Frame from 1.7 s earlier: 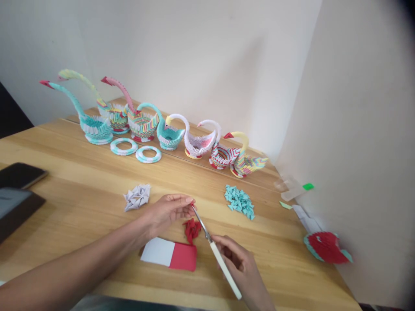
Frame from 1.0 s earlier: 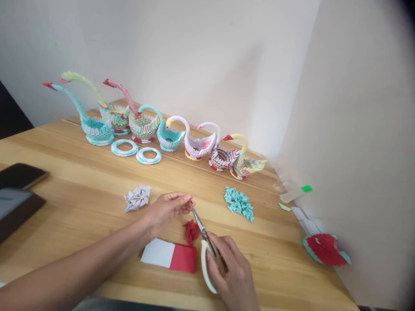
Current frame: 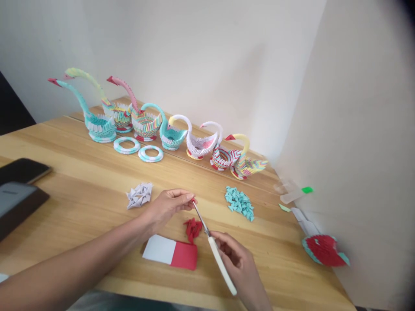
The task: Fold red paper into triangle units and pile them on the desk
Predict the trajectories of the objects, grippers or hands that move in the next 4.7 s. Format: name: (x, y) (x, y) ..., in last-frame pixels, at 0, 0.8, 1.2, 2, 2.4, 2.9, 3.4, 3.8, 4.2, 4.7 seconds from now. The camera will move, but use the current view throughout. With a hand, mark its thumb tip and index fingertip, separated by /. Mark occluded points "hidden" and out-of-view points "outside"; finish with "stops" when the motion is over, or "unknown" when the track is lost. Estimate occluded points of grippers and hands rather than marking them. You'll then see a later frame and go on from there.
white-handled scissors: (213, 246) (213, 249) (213, 246) (205, 237) (213, 247) (213, 241) (213, 239) (216, 243) (209, 239) (281, 242)
left hand: (195, 195)/(195, 198) (192, 193)/(193, 196) (195, 196)/(195, 198) (193, 194)/(194, 196) (190, 189)/(190, 191) (192, 193)/(193, 195) (194, 195)/(195, 196) (192, 193)/(193, 195) (195, 195)/(195, 196) (188, 189)/(188, 189)
right hand: (215, 249)/(207, 235) (217, 252)/(210, 235) (215, 249)/(209, 235) (209, 240)/(204, 223) (213, 246)/(206, 234) (214, 240)/(206, 228) (211, 237)/(204, 225) (216, 242)/(208, 232) (212, 240)/(205, 224) (280, 246)/(282, 241)

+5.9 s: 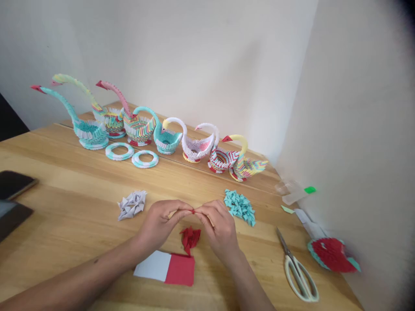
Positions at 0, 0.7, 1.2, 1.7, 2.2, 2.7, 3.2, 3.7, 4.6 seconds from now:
small folded red paper triangle: (193, 211) (197, 213) (197, 219) (195, 216) (190, 228) hidden hidden hidden hidden
red paper sheet: (180, 270) (180, 270) (180, 270) (180, 270) (180, 270) (180, 270) (180, 270) (177, 270) (190, 204)
left hand: (190, 211)/(193, 214) (191, 211)/(191, 217) (191, 214)/(191, 222) (191, 212)/(189, 221) (185, 205)/(189, 209) unknown
right hand: (199, 212)/(194, 213) (195, 214)/(195, 219) (196, 218)/(195, 222) (199, 218)/(195, 222) (199, 211)/(202, 217) (198, 245)/(196, 240) (183, 287)/(182, 273) (184, 282)/(178, 275) (209, 208)/(205, 200)

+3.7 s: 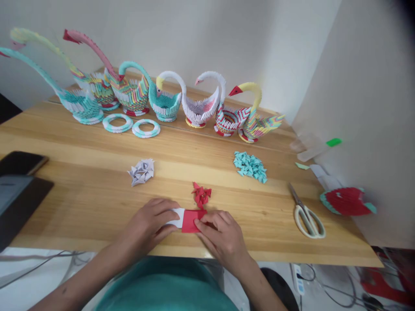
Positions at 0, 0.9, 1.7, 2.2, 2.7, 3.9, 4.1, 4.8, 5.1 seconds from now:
red paper sheet: (193, 221) (198, 165) (200, 170) (198, 172) (198, 173) (199, 171) (201, 172) (198, 170) (198, 170)
left hand: (175, 224)/(177, 223) (198, 156)/(194, 161) (199, 172)/(203, 173) (198, 172)/(199, 177) (197, 172)/(196, 179) (195, 168)/(193, 176) (197, 170)/(195, 177) stops
right hand: (200, 229)/(194, 224) (218, 167)/(214, 159) (208, 174)/(209, 166) (208, 172)/(205, 170) (207, 172)/(205, 175) (204, 174)/(202, 173) (201, 176)/(202, 182) (201, 175)/(203, 184) (201, 175)/(204, 186)

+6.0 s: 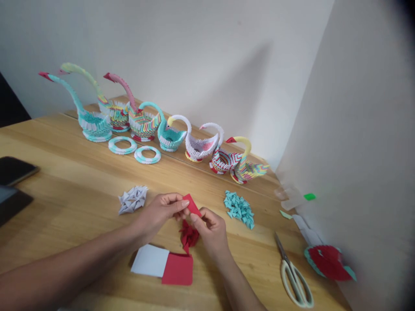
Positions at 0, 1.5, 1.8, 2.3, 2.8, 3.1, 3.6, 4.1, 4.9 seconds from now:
red paper sheet: (192, 206) (197, 213) (197, 214) (195, 218) (196, 222) (192, 219) (196, 216) (195, 207) (190, 208)
left hand: (191, 202)/(187, 212) (191, 215)/(187, 227) (191, 216)/(189, 228) (187, 220)/(187, 225) (198, 222)/(188, 236) (193, 217)/(185, 230) (196, 214)/(194, 220) (193, 207)/(189, 207) (189, 208)/(186, 218)
right hand: (192, 214)/(194, 225) (198, 215)/(199, 217) (198, 216)/(196, 208) (195, 218)/(194, 217) (201, 213)/(199, 220) (195, 216)/(196, 220) (203, 213)/(203, 213) (202, 216)/(197, 211) (199, 219)/(189, 218)

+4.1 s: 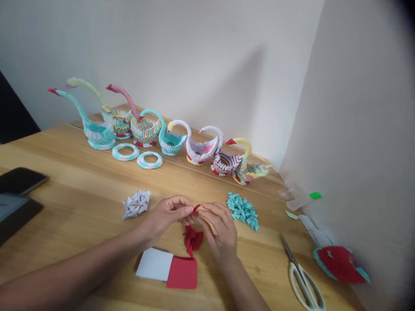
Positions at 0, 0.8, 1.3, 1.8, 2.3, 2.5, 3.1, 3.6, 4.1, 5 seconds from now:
red paper sheet: (196, 210) (191, 210) (194, 212) (193, 211) (193, 212) (193, 213) (198, 213) (196, 216) (191, 219) (192, 218)
left hand: (194, 209)/(191, 210) (191, 211)/(188, 221) (193, 212)/(190, 224) (193, 214)/(191, 226) (193, 218)/(191, 228) (193, 219)/(191, 229) (194, 216)/(191, 221) (195, 217)/(192, 221) (195, 215)/(190, 221) (194, 213)/(190, 220)
right hand: (203, 218)/(198, 213) (201, 221)/(191, 221) (203, 217)/(196, 217) (201, 218)/(198, 220) (202, 214)/(202, 215) (201, 214)/(201, 211) (195, 220)/(194, 209) (199, 215)/(199, 216) (202, 218)/(196, 218) (205, 216)/(196, 209)

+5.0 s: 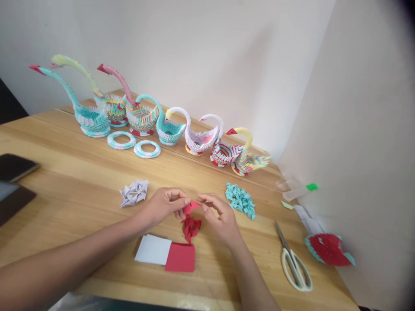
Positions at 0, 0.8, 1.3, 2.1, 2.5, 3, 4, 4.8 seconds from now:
red paper sheet: (191, 206) (192, 211) (195, 201) (195, 199) (198, 205) (197, 205) (191, 209) (193, 207)
left hand: (193, 202)/(189, 208) (194, 207)/(191, 214) (193, 204)/(190, 208) (191, 206)/(189, 214) (193, 211)/(190, 220) (194, 210)/(189, 219) (195, 206)/(192, 211) (197, 204)/(192, 214)
right hand: (204, 205)/(195, 199) (197, 205)/(198, 213) (196, 206)/(197, 213) (198, 204)/(198, 208) (200, 201)/(199, 211) (197, 204)/(197, 210) (197, 205)/(197, 213) (199, 204)/(196, 207)

